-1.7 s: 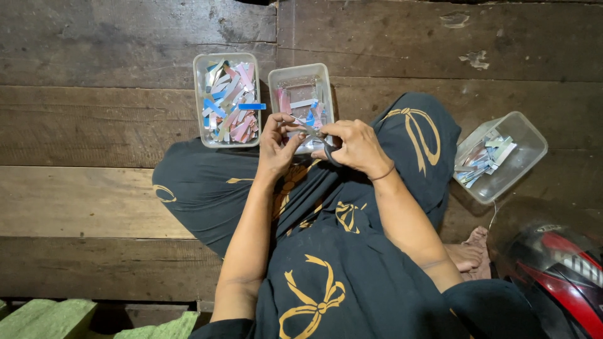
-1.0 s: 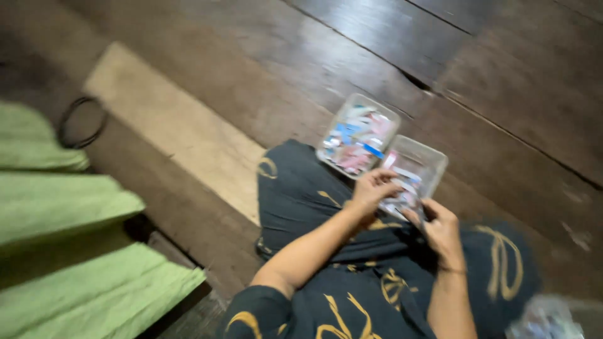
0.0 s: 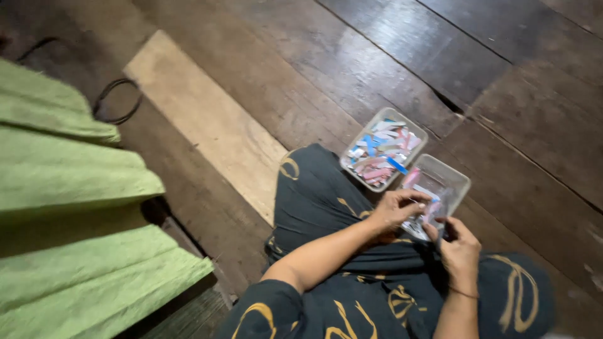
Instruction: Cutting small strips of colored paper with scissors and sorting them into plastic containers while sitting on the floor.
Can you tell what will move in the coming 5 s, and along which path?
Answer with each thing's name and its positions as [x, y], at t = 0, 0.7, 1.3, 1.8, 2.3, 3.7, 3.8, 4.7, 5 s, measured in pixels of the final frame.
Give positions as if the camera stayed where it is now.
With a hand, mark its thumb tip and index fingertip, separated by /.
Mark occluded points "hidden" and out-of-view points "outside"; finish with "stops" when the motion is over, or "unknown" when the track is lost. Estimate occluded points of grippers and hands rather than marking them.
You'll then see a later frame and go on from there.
black-handled scissors: [441, 231] [428, 223] [429, 223] [441, 220] [431, 224] [431, 227] [431, 227] [446, 224] [447, 218]
left hand: [425, 207]/[431, 199] [417, 205]/[418, 193] [422, 209]/[416, 193] [423, 206]/[415, 191] [422, 208]/[415, 193] [425, 214]/[423, 196] [424, 215]/[423, 196] [413, 190]/[417, 188] [391, 163]/[402, 157]
right hand: [426, 226]/[434, 222] [425, 230]/[436, 214] [417, 226]/[435, 218] [424, 221]/[439, 215] [415, 226]/[434, 219] [416, 231]/[436, 223] [416, 232]/[436, 223] [429, 222]/[445, 219] [429, 221]/[447, 217]

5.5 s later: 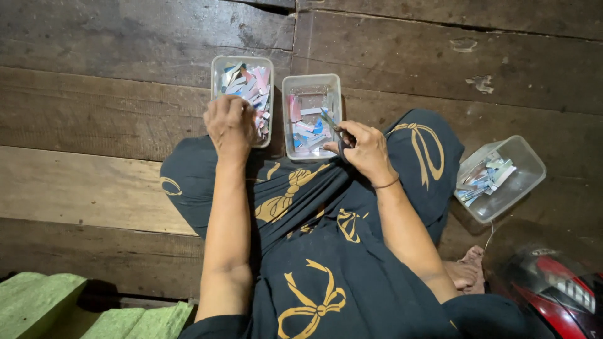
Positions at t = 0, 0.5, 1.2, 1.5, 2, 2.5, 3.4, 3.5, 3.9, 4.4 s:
black-handled scissors: [338, 132] [342, 128] [341, 129] [342, 129] [344, 129] [346, 127] [348, 126] [348, 123] [347, 127] [343, 128]
blue paper strip: [257, 105] [245, 101] stops
left hand: [248, 108]/[245, 109] [312, 131]/[318, 124] [312, 137]/[315, 135] [312, 129]/[313, 118] [303, 125]/[291, 111] [311, 134]/[312, 123] [318, 157]/[320, 137] [317, 157]/[318, 128] [315, 139]/[311, 136] [310, 131]/[315, 111]
right hand: [325, 144]/[337, 129] [328, 142]/[340, 125] [329, 143]/[340, 125] [328, 140]/[341, 124] [330, 137]/[341, 122] [334, 135]/[344, 121] [337, 133]/[348, 119] [335, 134]/[345, 119] [333, 134]/[346, 120] [330, 137]/[342, 122]

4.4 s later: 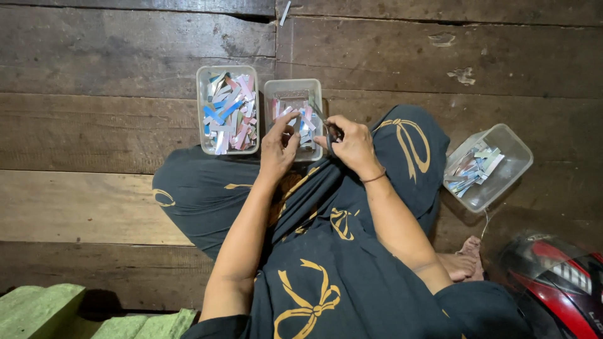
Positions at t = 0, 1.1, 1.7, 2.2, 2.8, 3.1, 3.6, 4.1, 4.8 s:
black-handled scissors: [328, 128] [314, 144] [312, 143] [310, 139] [315, 142] [314, 144] [314, 144] [313, 138] [316, 139]
small pale paper strip: [293, 127] [299, 139] [298, 138] [296, 139] [293, 133] [293, 133] [294, 134] [281, 130] [284, 127]
left hand: [295, 133]/[297, 113] [301, 139]/[300, 129] [301, 139]/[299, 133] [305, 140]/[300, 131] [291, 134]/[286, 120] [294, 136]/[285, 124] [295, 136]/[287, 127] [287, 132]/[278, 122] [286, 131]/[282, 120]
right hand: [316, 137]/[326, 122] [307, 154]/[314, 136] [307, 154]/[315, 136] [308, 151]/[310, 139] [306, 156]/[314, 138] [305, 159]/[315, 140] [306, 159]/[315, 140] [305, 157]/[311, 141] [299, 154]/[310, 137]

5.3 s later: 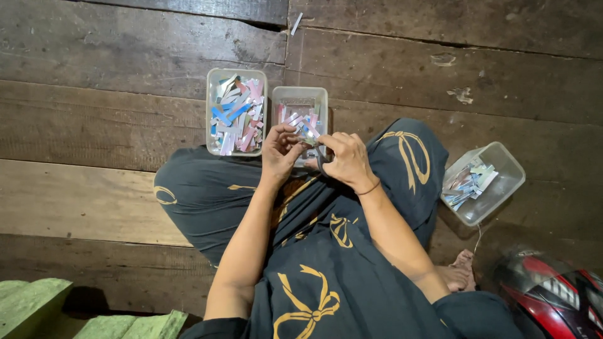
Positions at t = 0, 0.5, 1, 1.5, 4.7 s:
black-handled scissors: [318, 151] [320, 151] [323, 140] [321, 150] [465, 102]
left hand: [306, 144]/[294, 129] [303, 144]/[291, 133] [305, 142]/[290, 129] [304, 144]/[291, 129] [250, 132]/[247, 123]
right hand: [320, 160]/[318, 143] [327, 162]/[317, 144] [314, 152]/[318, 140] [311, 162]/[322, 147] [445, 139]/[425, 122]

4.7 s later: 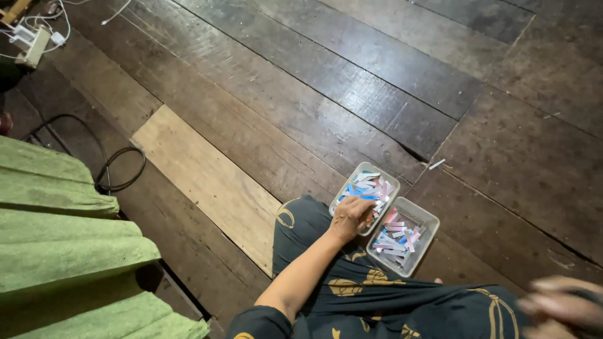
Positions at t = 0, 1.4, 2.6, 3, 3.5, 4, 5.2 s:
black-handled scissors: [584, 296] hidden [428, 264] [428, 266] [419, 258] stops
small pale paper strip: hidden hidden [373, 207] [381, 223] [394, 231] [399, 240] [385, 227]
left hand: [370, 210]/[373, 203] [368, 212]/[373, 203] [371, 210]/[375, 205] [384, 226]/[387, 222] [399, 238]/[393, 220] [397, 243]/[396, 229] [389, 233]/[387, 221]

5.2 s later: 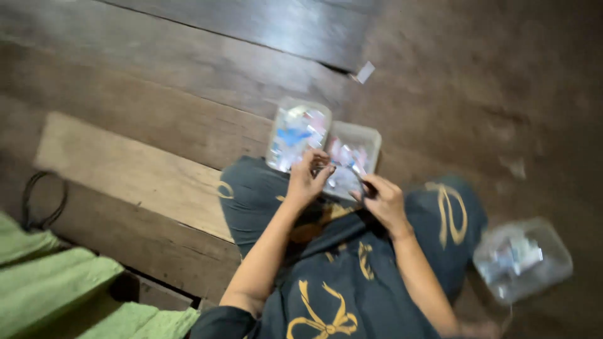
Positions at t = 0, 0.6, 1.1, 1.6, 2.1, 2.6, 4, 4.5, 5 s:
black-handled scissors: [364, 186] [372, 180] [373, 178] [374, 180] [375, 175] [374, 175] [375, 175] [372, 176] [370, 178]
left hand: [333, 168]/[326, 157] [339, 160]/[338, 152] [355, 183]/[360, 169] [356, 179]/[357, 173] [352, 187]/[353, 174] [347, 177]/[353, 163] [348, 184]/[356, 173] stops
right hand: [352, 191]/[359, 179] [360, 187]/[372, 173] [362, 185]/[375, 173] [362, 186]/[375, 174] [364, 183]/[375, 169] [361, 180]/[375, 167] [363, 180]/[376, 168] [361, 182]/[374, 168] [359, 185]/[370, 173]

